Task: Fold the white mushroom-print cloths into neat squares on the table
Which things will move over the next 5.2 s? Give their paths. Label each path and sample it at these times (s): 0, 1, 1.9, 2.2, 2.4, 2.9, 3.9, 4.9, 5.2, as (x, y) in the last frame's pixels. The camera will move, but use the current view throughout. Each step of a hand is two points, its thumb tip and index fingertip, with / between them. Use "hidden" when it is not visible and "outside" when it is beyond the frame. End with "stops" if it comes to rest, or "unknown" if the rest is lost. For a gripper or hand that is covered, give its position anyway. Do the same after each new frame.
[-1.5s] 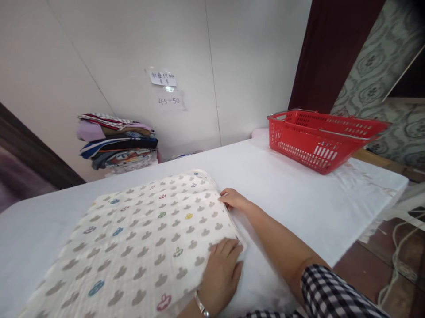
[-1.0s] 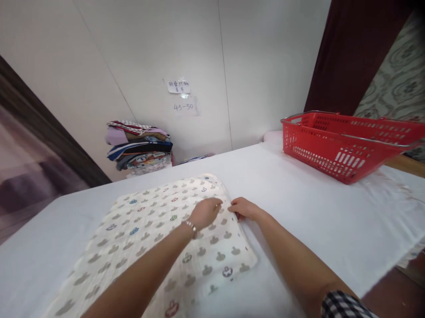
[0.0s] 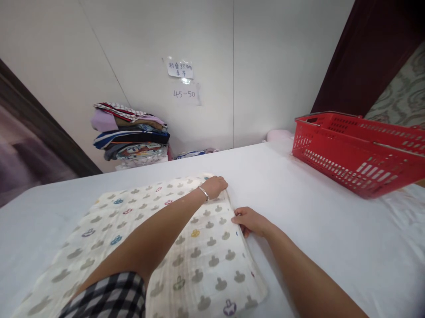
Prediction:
right hand: (233, 223)/(234, 223) (233, 222)/(234, 222) (234, 222)/(234, 223) (232, 224)/(233, 225) (234, 224)/(236, 225) (238, 224)/(241, 226) (236, 226)/(241, 229) (233, 216)/(235, 214) (233, 215)/(238, 218)

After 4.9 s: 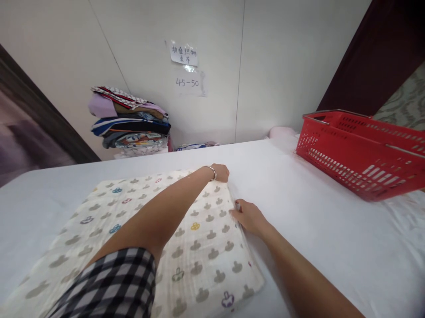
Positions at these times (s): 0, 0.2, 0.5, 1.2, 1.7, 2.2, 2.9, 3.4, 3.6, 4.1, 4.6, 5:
white mushroom-print cloth: (151, 225) (150, 226) (151, 225) (170, 225) stops
left hand: (223, 181)/(225, 183) (224, 180)/(225, 182) (226, 179)/(226, 182) (233, 181)/(234, 181) (216, 180)/(219, 171) (214, 178)/(215, 175) (219, 169)/(216, 166) (223, 175)/(228, 175) (225, 176)/(226, 176) (225, 172)/(225, 175) (224, 175)/(227, 176) (217, 179)/(219, 181)
right hand: (233, 211)/(235, 209) (233, 210)/(238, 213) (233, 208)/(232, 207) (250, 211)/(253, 211) stops

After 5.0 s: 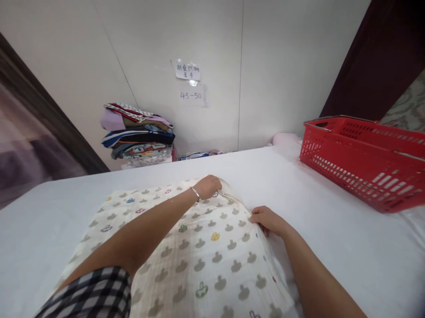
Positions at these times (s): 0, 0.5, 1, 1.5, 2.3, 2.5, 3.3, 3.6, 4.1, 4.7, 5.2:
white mushroom-print cloth: (170, 236) (169, 236) (169, 236) (169, 236) (175, 232) stops
left hand: (218, 189)/(221, 191) (226, 187)/(230, 186) (221, 187)/(227, 186) (223, 183)/(228, 183) (230, 176)/(234, 177) (220, 178)/(226, 177) (234, 180)/(239, 178) (240, 184)/(236, 187) (237, 189)/(236, 192) (236, 187)/(237, 191) (237, 196)/(237, 184)
right hand: (252, 221)/(253, 222) (252, 221)/(254, 222) (251, 221)/(254, 221) (251, 220)/(254, 221) (256, 220)/(257, 219) (253, 220)/(253, 220) (254, 221)/(255, 220) (249, 212)/(249, 212) (249, 205)/(246, 208) (242, 189)/(241, 192) (246, 187)/(244, 190)

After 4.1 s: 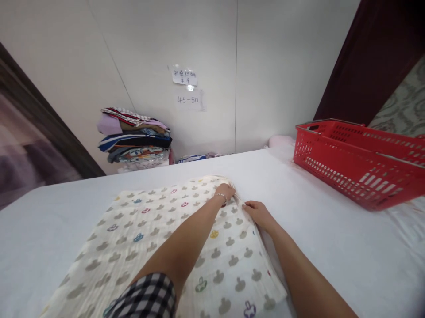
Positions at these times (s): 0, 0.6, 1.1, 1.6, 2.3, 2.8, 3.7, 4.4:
white mushroom-print cloth: (171, 234) (171, 232) (172, 233) (173, 232) (174, 234) (177, 236) (182, 238) (183, 235)
left hand: (233, 191)/(232, 194) (232, 189)/(233, 193) (233, 197)/(233, 186) (233, 196)/(234, 186) (225, 188)/(225, 182) (201, 190)/(198, 182) (143, 203)/(137, 197) unknown
right hand: (244, 206)/(242, 209) (238, 191)/(237, 194) (242, 189)/(240, 192) (238, 190)/(237, 192) (231, 189)/(227, 185) (218, 188)/(220, 181) (219, 192)/(220, 183) (214, 183)/(217, 176)

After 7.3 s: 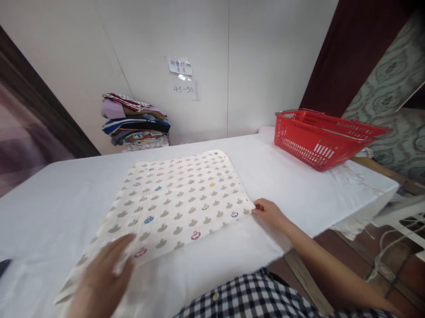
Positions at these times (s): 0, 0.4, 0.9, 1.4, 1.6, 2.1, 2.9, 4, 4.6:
left hand: (130, 259)/(135, 232) (250, 218)/(246, 208) (238, 199)/(238, 203) (250, 213)/(250, 209) (250, 216)/(249, 211) (250, 213)/(250, 212) (239, 200)/(242, 200) (248, 212)/(249, 212) (248, 213)/(250, 211)
right hand: (254, 210)/(254, 210) (255, 211)/(251, 206) (253, 208)/(254, 211) (259, 212)/(260, 214) (258, 209)/(258, 213) (255, 203)/(253, 205) (250, 196)/(249, 198) (245, 185)/(243, 186) (243, 177)/(242, 180)

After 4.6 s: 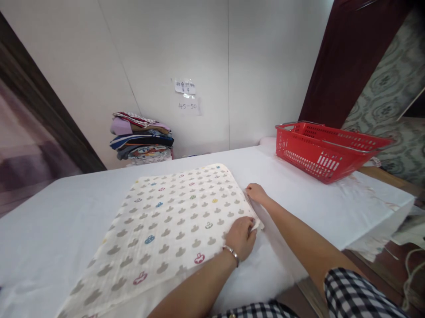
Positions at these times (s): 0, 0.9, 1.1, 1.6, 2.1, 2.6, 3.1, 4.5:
left hand: (254, 231)/(255, 230) (261, 239)/(261, 230) (261, 237)/(261, 229) (231, 222)/(227, 209) (229, 223)/(226, 213) (218, 236)/(216, 221) stops
right hand: (247, 191)/(246, 194) (245, 196)/(246, 200) (245, 197)/(248, 199) (246, 193)/(248, 197) (242, 189)/(243, 193) (243, 189)/(244, 191) (235, 181)/(238, 184) (247, 192)/(248, 197)

